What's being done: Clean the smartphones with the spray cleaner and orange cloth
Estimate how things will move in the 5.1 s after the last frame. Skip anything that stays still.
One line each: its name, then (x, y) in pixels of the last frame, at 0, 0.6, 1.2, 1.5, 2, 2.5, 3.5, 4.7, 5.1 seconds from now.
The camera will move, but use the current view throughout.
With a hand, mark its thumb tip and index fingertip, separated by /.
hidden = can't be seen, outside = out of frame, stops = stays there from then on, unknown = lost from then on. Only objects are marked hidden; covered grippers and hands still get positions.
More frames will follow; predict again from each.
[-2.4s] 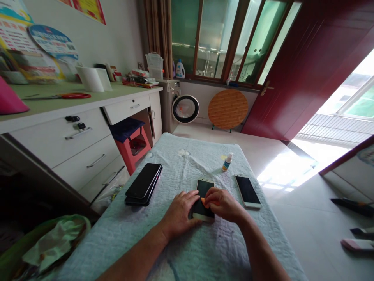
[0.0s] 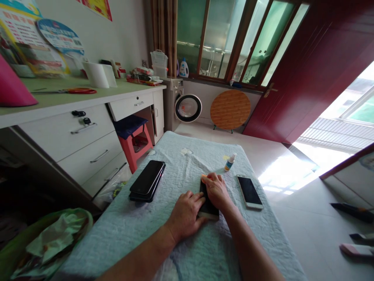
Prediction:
orange cloth: (204, 179) (215, 181) (211, 178) (215, 180) (202, 182) (203, 177) (202, 211) (204, 186) (210, 179)
right hand: (206, 182)/(202, 183) (216, 182)/(212, 185) (210, 182)/(206, 182) (215, 182)/(211, 186) (206, 187)/(200, 191) (203, 183)/(199, 183) (205, 212)/(201, 221) (207, 191)/(200, 195) (210, 183)/(206, 186)

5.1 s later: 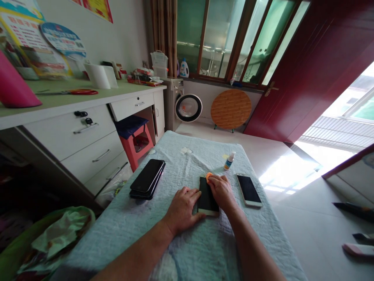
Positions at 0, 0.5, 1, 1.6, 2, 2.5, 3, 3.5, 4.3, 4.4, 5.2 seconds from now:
orange cloth: (209, 177) (201, 175) (212, 178) (217, 207) (213, 191) (214, 181) (223, 213) (209, 189) (215, 210) (216, 208) (204, 198)
right hand: (209, 182)/(206, 184) (202, 182)/(197, 184) (214, 181)/(208, 183) (218, 205)/(210, 207) (215, 193)/(209, 193) (216, 183)/(213, 183) (221, 208)/(216, 209) (213, 189)/(210, 189) (214, 207)/(209, 208) (216, 206)/(211, 207) (203, 197)/(202, 201)

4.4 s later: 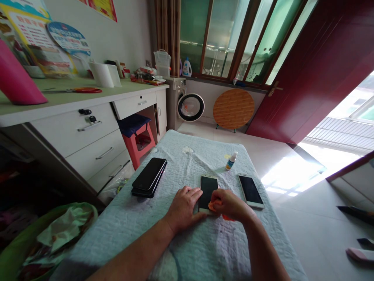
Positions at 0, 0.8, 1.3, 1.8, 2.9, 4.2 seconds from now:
orange cloth: (217, 208) (206, 198) (205, 202) (205, 195) (207, 207) (211, 211)
right hand: (217, 206)/(212, 207) (205, 197)/(203, 201) (204, 203)/(201, 204) (205, 193)/(204, 195) (208, 207)/(204, 209) (210, 208)/(207, 210)

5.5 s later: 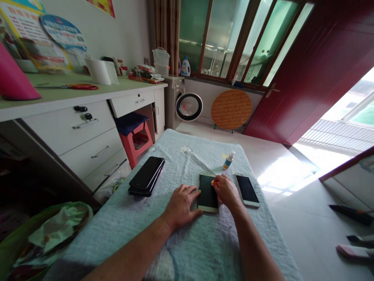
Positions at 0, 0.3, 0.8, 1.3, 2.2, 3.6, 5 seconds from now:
orange cloth: (214, 183) (214, 206) (213, 189) (213, 176) (207, 173) (198, 186) (213, 195)
left hand: (204, 213)/(202, 192) (206, 214)/(201, 192) (204, 213)/(202, 192) (203, 213)/(203, 192) (203, 213)/(203, 193) (201, 211)/(197, 184) (206, 214)/(202, 191)
right hand: (215, 184)/(214, 185) (213, 203)/(209, 205) (212, 186)/(211, 185) (215, 176)/(213, 176) (208, 172)/(206, 173) (200, 186)/(198, 191) (212, 194)/(210, 195)

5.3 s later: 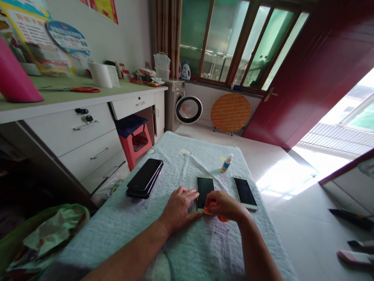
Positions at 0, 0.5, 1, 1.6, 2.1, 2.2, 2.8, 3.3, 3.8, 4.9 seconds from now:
white smartphone: (206, 195) (206, 195) (206, 195) (206, 195) (207, 195) (206, 196) (202, 190) (192, 187) (192, 185) (192, 182)
orange cloth: (213, 212) (209, 182) (217, 206) (222, 204) (221, 201) (221, 200) (220, 195) (210, 197) (207, 199) (207, 198)
left hand: (205, 216)/(200, 195) (202, 216)/(202, 195) (203, 216)/(200, 194) (201, 216)/(201, 195) (201, 216)/(200, 195) (201, 216)/(200, 195) (199, 213)/(203, 196) (198, 203)/(199, 185) (190, 197)/(197, 185) (187, 193)/(189, 179)
right hand: (211, 209)/(207, 210) (210, 181)/(208, 182) (213, 202)/(211, 203) (219, 198)/(217, 198) (217, 194)/(217, 194) (218, 193)/(218, 193) (218, 188)/(218, 187) (209, 191)/(210, 191) (205, 192)/(206, 192) (204, 189)/(206, 190)

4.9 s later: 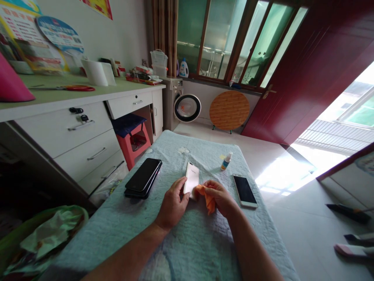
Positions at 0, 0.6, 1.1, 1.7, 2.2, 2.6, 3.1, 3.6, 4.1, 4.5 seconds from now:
white smartphone: (191, 181) (194, 187) (195, 188) (196, 192) stops
orange cloth: (207, 197) (214, 199) (213, 198) (214, 200) (213, 199) (208, 195) (206, 208) (205, 185) (197, 194) (198, 194)
left hand: (187, 192)/(188, 178) (188, 199)/(190, 184) (192, 204)/(192, 186) (193, 209)/(193, 190) (196, 215)/(195, 193) (197, 214)/(195, 192) (200, 213)/(195, 194) (198, 213)/(196, 194) (201, 213)/(195, 189) (200, 212)/(195, 190)
right hand: (204, 188)/(205, 189) (209, 190)/(210, 189) (209, 190)/(210, 189) (211, 191)/(211, 190) (208, 189)/(210, 190) (205, 188)/(203, 188) (201, 204)/(197, 205) (206, 184)/(202, 185) (196, 193)/(194, 198) (196, 193)/(194, 198)

